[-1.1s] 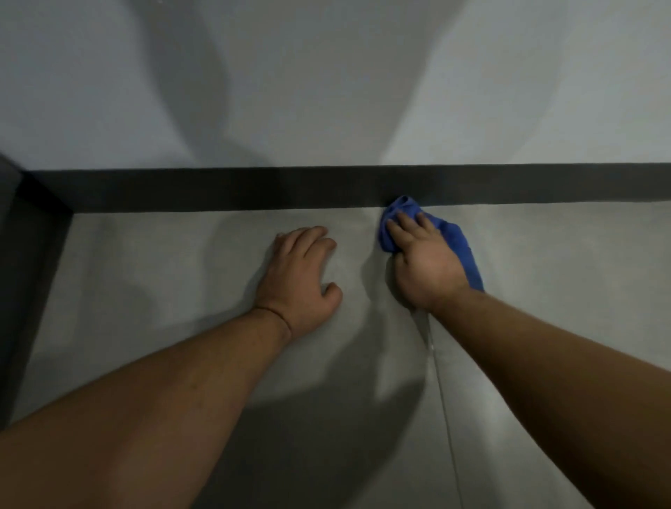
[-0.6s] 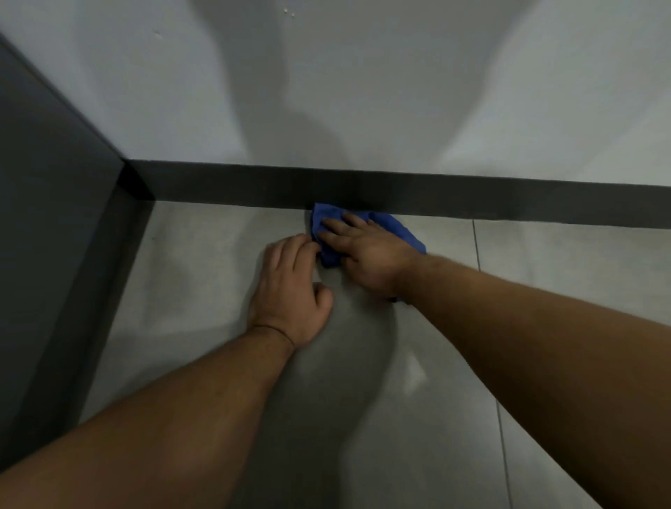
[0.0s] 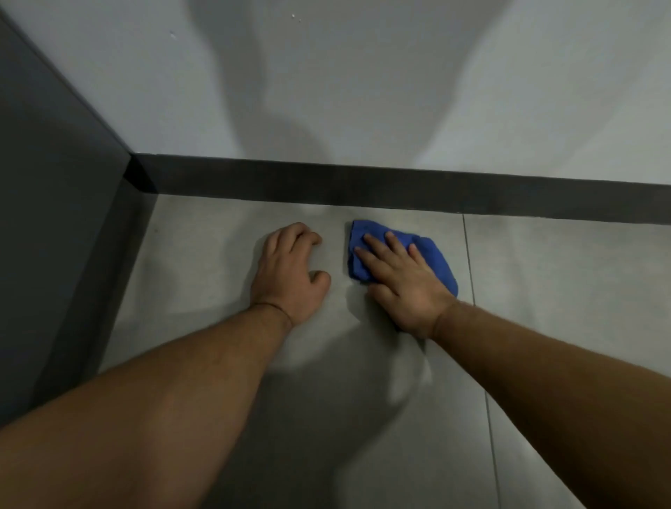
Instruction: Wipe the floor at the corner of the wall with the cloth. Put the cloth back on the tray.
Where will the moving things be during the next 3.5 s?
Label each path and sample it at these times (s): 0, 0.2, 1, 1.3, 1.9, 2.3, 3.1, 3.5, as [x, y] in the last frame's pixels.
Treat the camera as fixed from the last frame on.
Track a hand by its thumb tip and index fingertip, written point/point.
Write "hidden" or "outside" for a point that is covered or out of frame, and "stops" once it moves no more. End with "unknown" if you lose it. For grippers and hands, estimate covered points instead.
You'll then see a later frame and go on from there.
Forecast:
blue cloth: [401, 260] [392, 279] [419, 232] [535, 78] hidden hidden hidden hidden
left hand: [320, 271]/[317, 243] [348, 250]/[332, 246] [371, 215]/[348, 195] [373, 105]/[378, 24] unknown
right hand: [368, 279]/[357, 243] [405, 262]/[393, 224] [465, 222]/[480, 176] outside unknown

